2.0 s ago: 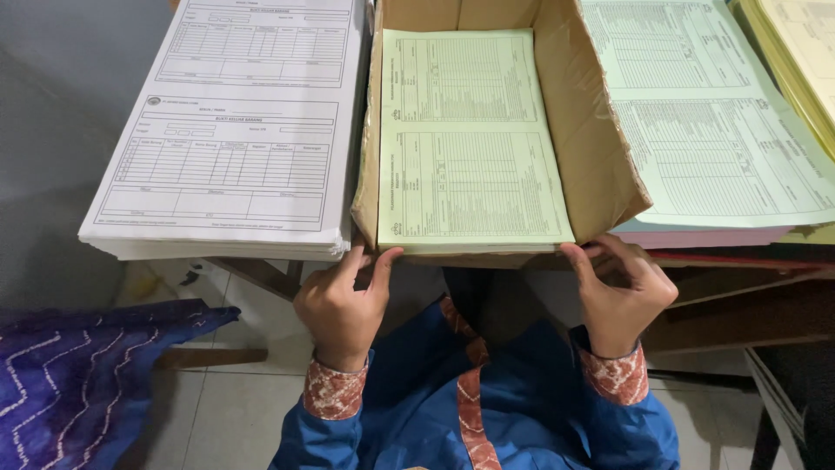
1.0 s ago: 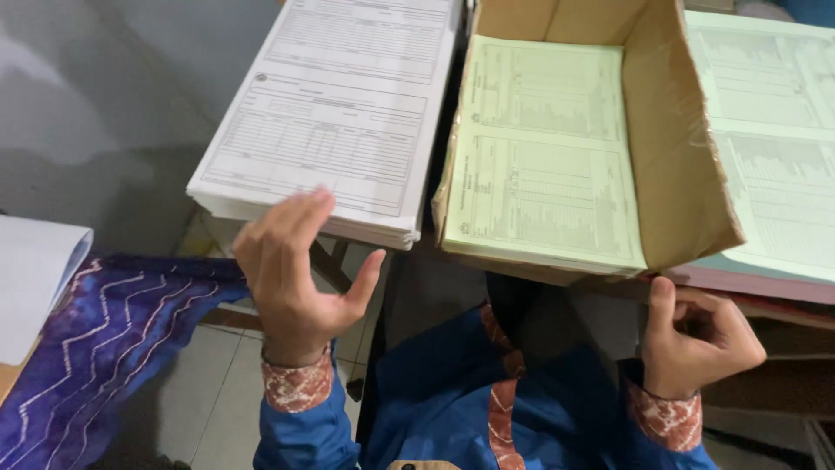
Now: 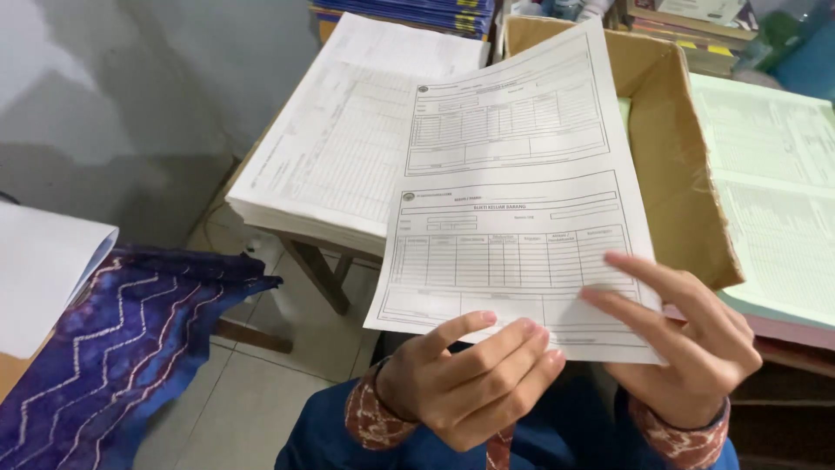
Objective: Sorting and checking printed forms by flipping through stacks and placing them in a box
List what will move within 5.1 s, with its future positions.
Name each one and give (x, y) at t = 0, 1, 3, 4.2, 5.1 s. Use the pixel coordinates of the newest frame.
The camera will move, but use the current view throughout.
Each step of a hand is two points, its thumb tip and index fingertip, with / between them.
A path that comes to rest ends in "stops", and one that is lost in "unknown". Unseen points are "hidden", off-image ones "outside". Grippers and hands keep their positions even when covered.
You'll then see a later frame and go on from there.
white form with two tables: (511, 187) (533, 163) (545, 174) stops
green itemized form: (776, 189) (776, 189) (776, 189) (784, 182) (390, 111)
yellow printed form: outside outside outside outside (693, 175)
left hand: (561, 364)/(554, 358) (498, 277)/(504, 259) (743, 345)/(756, 330) (834, 292)/(829, 308) (228, 173)/(278, 198)
right hand: (593, 358)/(593, 291) (591, 288)/(587, 285) outside outside (794, 289)/(783, 286)

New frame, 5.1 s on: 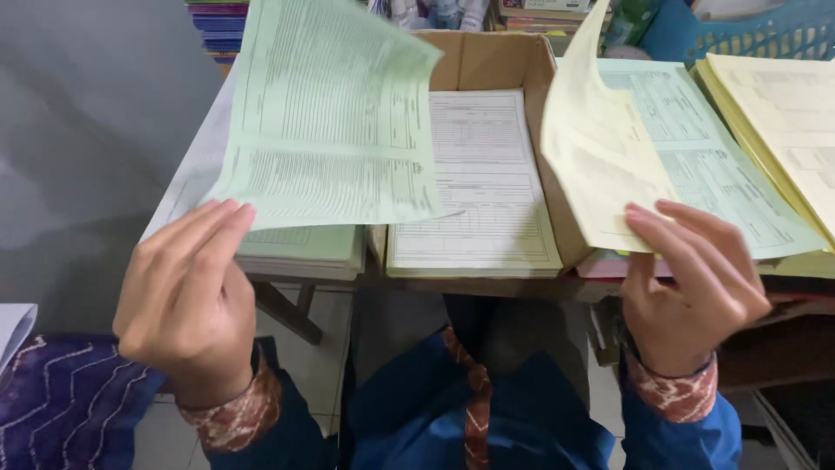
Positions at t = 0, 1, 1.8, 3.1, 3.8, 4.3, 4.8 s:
green itemized form: (333, 137) (371, 172) (475, 186) (461, 174) (461, 174) (461, 174) hidden
yellow printed form: (600, 150) (479, 120) hidden hidden hidden hidden hidden
white form with long ruled table: (198, 176) (198, 176) (198, 176) (198, 176) (198, 176) (260, 224) (552, 249)
left hand: (208, 200)/(250, 212) (391, 283)/(390, 284) (438, 288)/(449, 269) (407, 261)/(383, 255) (272, 265)/(249, 222) (334, 330)/(325, 326) (572, 365)/(567, 359)
right hand: (648, 216)/(635, 214) (468, 297)/(477, 251) (557, 296)/(562, 295) (549, 256)/(580, 262) (541, 262)/(552, 273) (395, 263)/(409, 248) (613, 333)/(630, 325)

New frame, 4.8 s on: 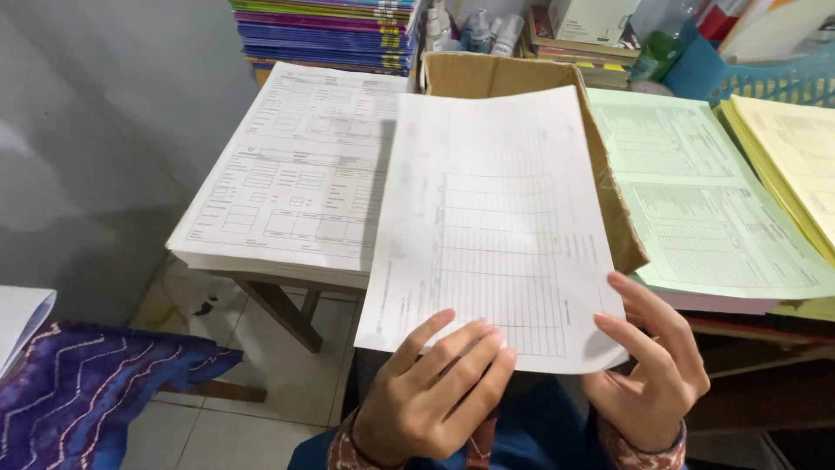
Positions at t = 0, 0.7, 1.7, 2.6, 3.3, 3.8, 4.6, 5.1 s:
white form with long ruled table: (489, 222) (568, 160) (606, 159) stops
green itemized form: (685, 183) (685, 183) (685, 183) (685, 183) (808, 145) (794, 146) outside (518, 87)
yellow itemized form: (799, 163) (799, 163) (799, 163) (799, 163) outside outside outside outside
left hand: (512, 369)/(510, 359) (572, 278)/(576, 245) (479, 272)/(452, 263) (715, 222)/(752, 218) (693, 256)/(699, 300) (700, 252)/(725, 287) outside (333, 162)/(335, 170)
right hand: (580, 327)/(600, 319) (615, 272)/(620, 261) (645, 269)/(677, 264) outside outside outside unknown

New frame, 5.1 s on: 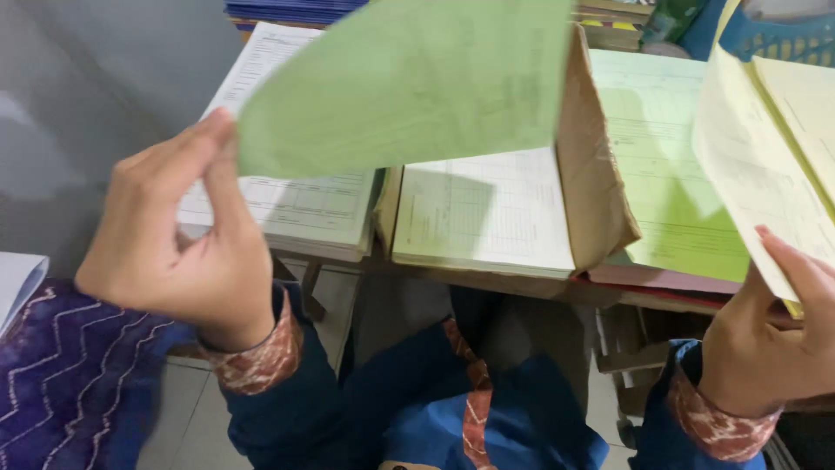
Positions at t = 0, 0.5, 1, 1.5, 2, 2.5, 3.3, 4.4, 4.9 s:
green itemized form: (417, 85) (219, 168) (218, 161) (378, 173) (483, 200) (495, 183) (488, 172) stops
yellow itemized form: (757, 176) (569, 170) (496, 182) (503, 125) (525, 108) (525, 108) hidden hidden hidden
white receipt form with small boxes: (294, 196) (294, 196) (294, 196) (294, 196) (294, 196) (294, 196) (294, 196) (294, 196) (269, 155)
left hand: (218, 122)/(209, 124) (131, 286)/(141, 290) (231, 271)/(242, 275) (362, 282)/(365, 279) (447, 309)/(461, 298) (444, 286)/(431, 258) (412, 281)/(385, 265) (332, 283)/(292, 251) (259, 237)/(268, 239)
right hand: (773, 232)/(770, 235) (539, 227)/(528, 227) (456, 263)/(454, 238) (486, 254)/(483, 215) (624, 294)/(589, 271) (581, 282)/(565, 265) (568, 280)/(587, 289) (578, 291)/(593, 296) (662, 271)/(665, 230)

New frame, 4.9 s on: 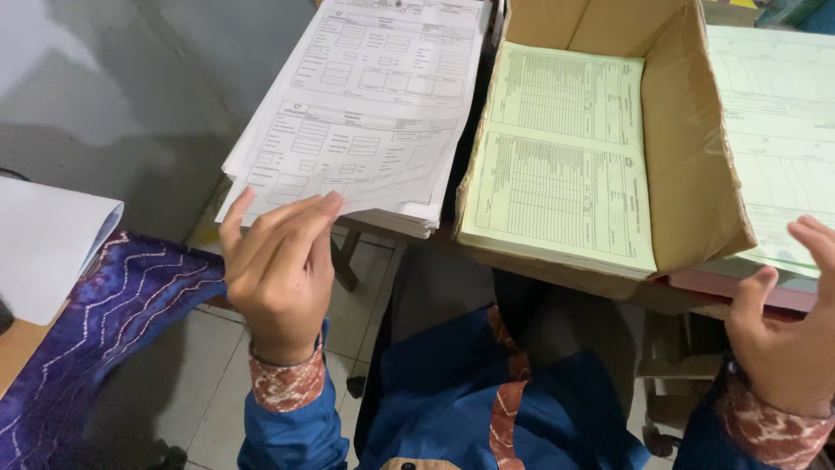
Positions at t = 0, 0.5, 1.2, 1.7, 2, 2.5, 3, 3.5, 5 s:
white receipt form with small boxes: (365, 107) (508, 147) (541, 137) (548, 116) stops
left hand: (327, 199)/(339, 202) (551, 300)/(551, 294) (515, 284)/(530, 252) (502, 250)/(512, 220) (490, 267)/(477, 252) (431, 239)/(404, 233) (431, 255)/(410, 237) (604, 281)/(611, 256) (750, 233)/(736, 255)
right hand: (763, 270)/(779, 224) (715, 308)/(761, 289) (595, 273)/(585, 274) (576, 263)/(573, 260) (579, 273)/(573, 280) (605, 263)/(658, 263) (696, 289)/(709, 290) (761, 261)/(745, 248) outside

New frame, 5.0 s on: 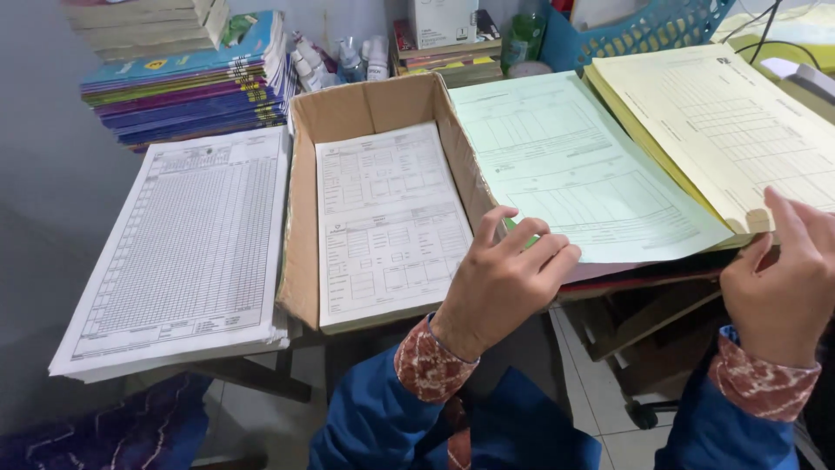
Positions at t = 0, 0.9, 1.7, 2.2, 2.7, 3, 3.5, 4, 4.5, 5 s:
green form with two blank tables: (568, 159) (576, 173) (536, 219) (190, 247) (39, 340) outside (87, 390) (246, 345) (246, 383) (297, 304)
yellow form with grid and logo: (724, 131) (721, 129) (594, 208) (358, 227) (261, 271) (267, 241) (173, 260) stops
left hand: (565, 239)/(564, 257) (555, 249)/(554, 270) (560, 271)/(548, 279) (150, 351)/(163, 356) (76, 442)/(82, 440) (179, 446)/(162, 467) (297, 442)/(308, 423) (154, 446)/(155, 454) outside/(351, 460) (365, 403)/(370, 385)
right hand: (763, 244)/(774, 191) (746, 191)/(764, 198) (687, 222)/(682, 218) (462, 266)/(433, 274) (303, 340)/(282, 334) (327, 372)/(314, 322) (341, 401)/(349, 373) (455, 264)/(434, 250) (420, 441)/(409, 378) (438, 362)/(427, 348)

